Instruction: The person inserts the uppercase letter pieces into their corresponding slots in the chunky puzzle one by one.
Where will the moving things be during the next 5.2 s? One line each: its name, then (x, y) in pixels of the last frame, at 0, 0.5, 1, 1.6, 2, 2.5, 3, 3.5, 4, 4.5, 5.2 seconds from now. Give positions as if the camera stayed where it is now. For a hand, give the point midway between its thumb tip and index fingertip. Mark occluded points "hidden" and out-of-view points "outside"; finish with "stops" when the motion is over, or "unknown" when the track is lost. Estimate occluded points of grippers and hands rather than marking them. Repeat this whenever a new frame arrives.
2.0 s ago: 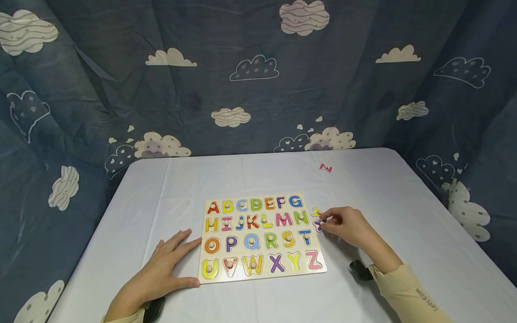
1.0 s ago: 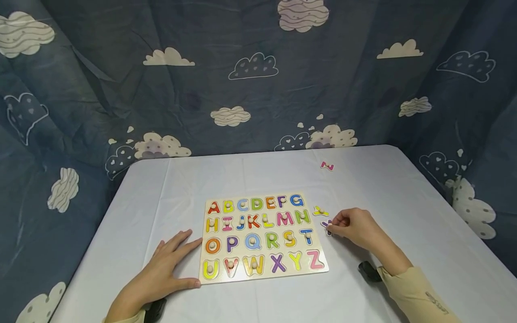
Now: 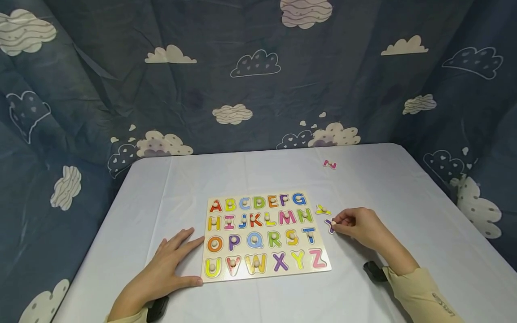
purple letter X puzzle piece: (332, 226) (331, 225) (314, 234) (292, 255) (280, 262) stops
right hand: (340, 226) (340, 226) (326, 234) (302, 255) (291, 261) (289, 261) (293, 256) (325, 217) (330, 209) (331, 210) (333, 214)

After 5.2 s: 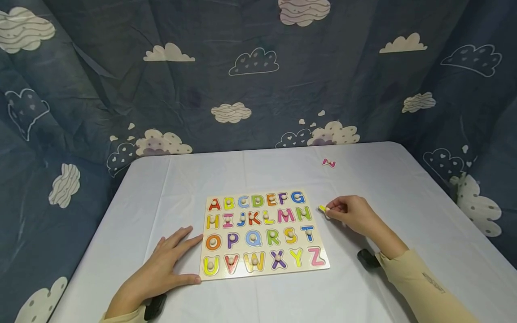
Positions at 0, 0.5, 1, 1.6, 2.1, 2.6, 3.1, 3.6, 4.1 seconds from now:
yellow letter Y puzzle piece: (324, 210) (315, 230) (300, 248) (295, 258) stops
right hand: (332, 212) (323, 230) (310, 249) (303, 258) (315, 229) (340, 173) (338, 164) (335, 164) (331, 164)

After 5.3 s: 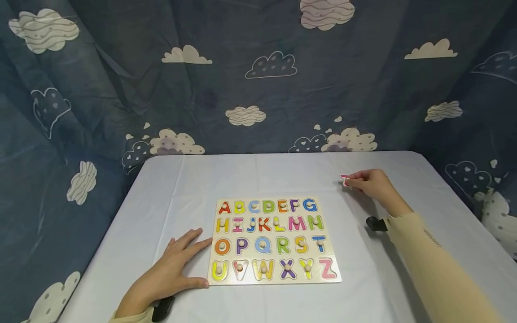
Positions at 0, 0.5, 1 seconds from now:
pink letter Z puzzle piece: (346, 180) (354, 203) hidden
right hand: (354, 182) (358, 204) unknown

